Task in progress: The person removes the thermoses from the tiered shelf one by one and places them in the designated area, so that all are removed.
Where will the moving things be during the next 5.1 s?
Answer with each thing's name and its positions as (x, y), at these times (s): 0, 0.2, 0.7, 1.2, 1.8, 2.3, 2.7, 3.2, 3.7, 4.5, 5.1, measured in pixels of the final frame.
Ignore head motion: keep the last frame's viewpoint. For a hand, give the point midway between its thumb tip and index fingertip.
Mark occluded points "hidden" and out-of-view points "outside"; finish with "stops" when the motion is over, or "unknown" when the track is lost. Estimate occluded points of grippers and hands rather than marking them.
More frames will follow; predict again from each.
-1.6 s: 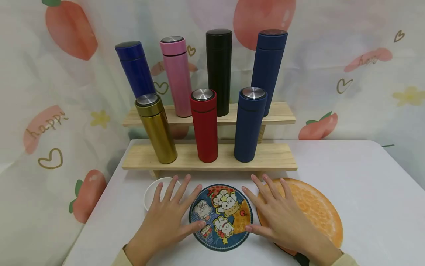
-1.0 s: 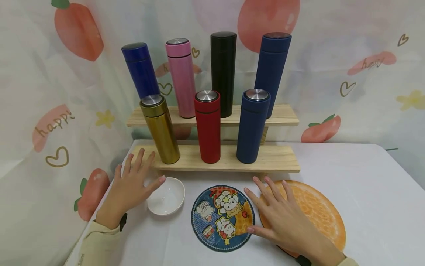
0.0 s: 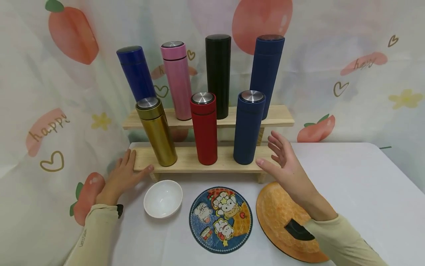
navy thermos with silver top: (248, 128) (248, 128) (247, 128) (260, 130) (303, 125) (317, 121) (311, 122) (303, 126) (305, 125) stops
right hand: (270, 144) (267, 134) (252, 131) (265, 132) (301, 128) (317, 122) (312, 122) (306, 127) (309, 129) (307, 96) (245, 107)

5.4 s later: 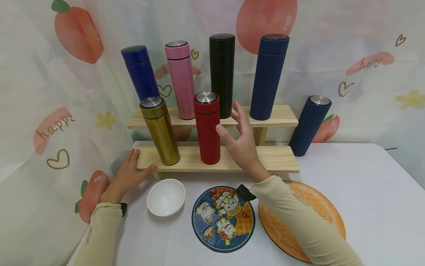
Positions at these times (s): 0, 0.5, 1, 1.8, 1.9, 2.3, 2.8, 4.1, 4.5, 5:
red thermos: (208, 129) (208, 129) (208, 128) (217, 127) (221, 127) (239, 126) (263, 127) (338, 127) (345, 127) (341, 126)
right hand: (234, 113) (223, 122) (217, 126) (225, 125) (229, 125) (247, 125) (271, 125) (342, 127) (349, 127) (347, 125)

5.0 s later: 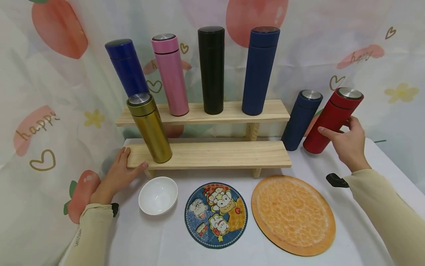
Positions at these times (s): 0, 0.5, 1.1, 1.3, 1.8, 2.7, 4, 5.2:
red thermos: (332, 120) (327, 120) (324, 120) stops
right hand: (338, 119) (332, 118) (329, 118) (329, 118) (351, 99) (300, 87) (174, 114) (159, 124)

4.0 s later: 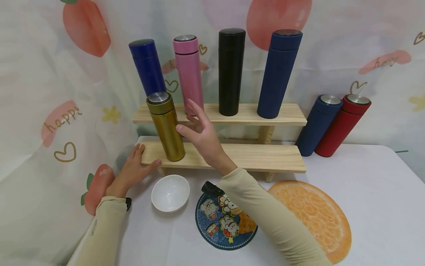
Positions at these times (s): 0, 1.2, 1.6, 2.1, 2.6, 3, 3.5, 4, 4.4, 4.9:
gold thermos: (167, 127) (166, 127) (170, 130) (183, 128) (200, 127) (221, 126) (241, 125) (260, 124) (285, 121) (312, 121)
right hand: (192, 113) (175, 123) (180, 125) (193, 124) (210, 123) (229, 123) (252, 122) (271, 120) (293, 117) (320, 117)

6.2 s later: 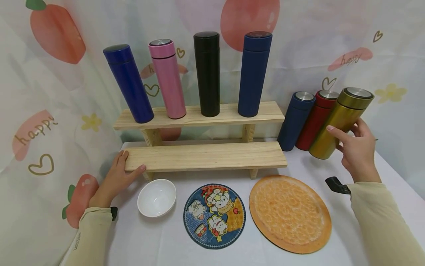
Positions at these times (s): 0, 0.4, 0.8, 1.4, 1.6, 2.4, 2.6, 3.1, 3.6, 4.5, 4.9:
gold thermos: (339, 123) (345, 119) (343, 113) (338, 114) (337, 112) (344, 114) (349, 115) stops
right hand: (342, 117) (347, 117) (349, 113) (344, 115) (342, 114) (350, 111) (364, 107) (388, 80) (344, 65) (269, 71) (261, 70)

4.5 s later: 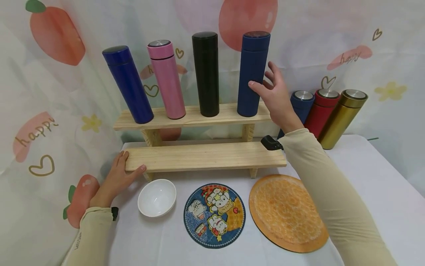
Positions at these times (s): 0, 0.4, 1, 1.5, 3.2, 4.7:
navy thermos with dark top: (252, 75) (252, 75) (256, 75) (266, 81) (302, 115) (309, 130)
right hand: (267, 71) (260, 70) (263, 71) (272, 79) (306, 114) (316, 126)

